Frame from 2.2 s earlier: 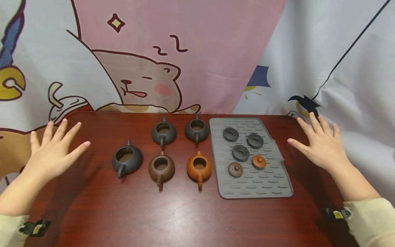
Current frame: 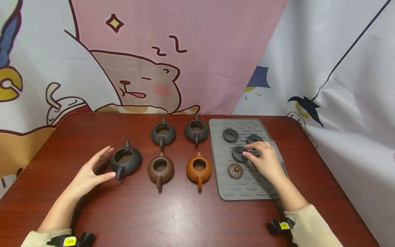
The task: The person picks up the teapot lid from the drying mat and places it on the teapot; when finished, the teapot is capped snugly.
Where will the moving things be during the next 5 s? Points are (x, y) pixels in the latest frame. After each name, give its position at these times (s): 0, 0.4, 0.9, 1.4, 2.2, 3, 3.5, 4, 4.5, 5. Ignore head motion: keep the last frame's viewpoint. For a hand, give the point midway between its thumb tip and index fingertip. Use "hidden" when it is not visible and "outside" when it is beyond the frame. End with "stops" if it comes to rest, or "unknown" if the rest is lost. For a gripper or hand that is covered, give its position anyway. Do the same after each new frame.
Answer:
dark gray teapot lid: (240, 154) (240, 154) (240, 154) (241, 154) (233, 150) (205, 147) (184, 149) (160, 152) (140, 156) (127, 155)
right hand: (249, 150) (247, 153) (247, 153) (247, 152) (239, 149) (211, 147) (190, 148) (166, 151) (146, 154) (133, 152)

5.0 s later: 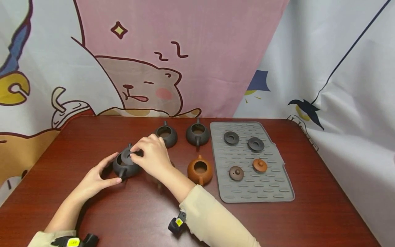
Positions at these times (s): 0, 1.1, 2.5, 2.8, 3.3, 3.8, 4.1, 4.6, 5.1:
left hand: (124, 166) (123, 167) (123, 166) (123, 166) (123, 167) (122, 166) (121, 164) (123, 161) (142, 166)
right hand: (135, 154) (127, 155) (133, 152) (142, 157) (174, 161) (205, 163) (219, 166) (233, 170) (240, 172)

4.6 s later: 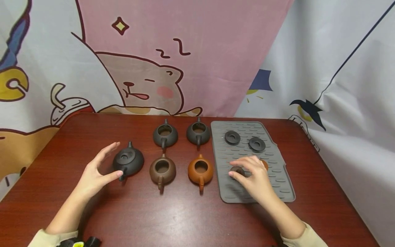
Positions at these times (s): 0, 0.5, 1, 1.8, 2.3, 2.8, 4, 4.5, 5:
brown teapot lid: (238, 172) (238, 172) (237, 173) (236, 172) (231, 170) (220, 166) (177, 165) (164, 166) (161, 166)
left hand: (123, 159) (142, 165) (158, 175) (162, 175) stops
right hand: (234, 170) (241, 172) (242, 171) (242, 171) (236, 170) (225, 166) (180, 164) (168, 164) (164, 163)

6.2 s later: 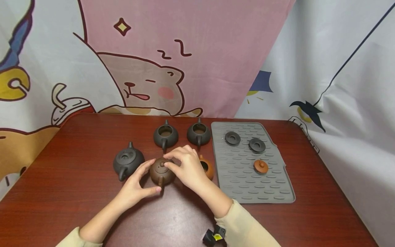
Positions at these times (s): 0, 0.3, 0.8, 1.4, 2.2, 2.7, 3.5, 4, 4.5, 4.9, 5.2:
orange teapot lid: (261, 166) (261, 166) (261, 166) (261, 166) (261, 166) (261, 166) (261, 166) (261, 166) (254, 162) (241, 161) (232, 161)
left hand: (161, 175) (161, 174) (162, 171) (180, 174) (203, 175) stops
right hand: (168, 162) (178, 161) (203, 161) (235, 162) (269, 167) (271, 166) (268, 165) (269, 165) (260, 163) (247, 160) (238, 160)

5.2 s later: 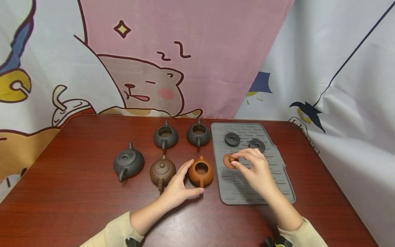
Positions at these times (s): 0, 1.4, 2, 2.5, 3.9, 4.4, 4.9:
orange teapot lid: (231, 161) (203, 167) stops
right hand: (237, 161) (208, 166) (206, 167) (206, 168) (233, 148) (238, 142) (237, 137)

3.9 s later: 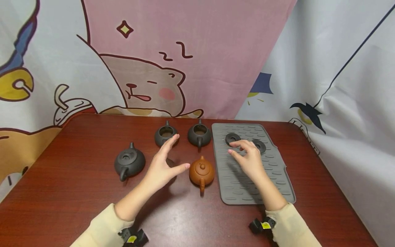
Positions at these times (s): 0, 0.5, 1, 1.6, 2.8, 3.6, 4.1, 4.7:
dark gray teapot lid: (233, 139) (233, 139) (233, 139) (233, 140) (230, 135) (208, 128) (189, 127) (175, 128)
left hand: (188, 150) (171, 138) (167, 134) (168, 136) stops
right hand: (234, 148) (239, 142) (238, 137) (238, 137) (235, 133) (213, 126) (194, 125) (179, 125)

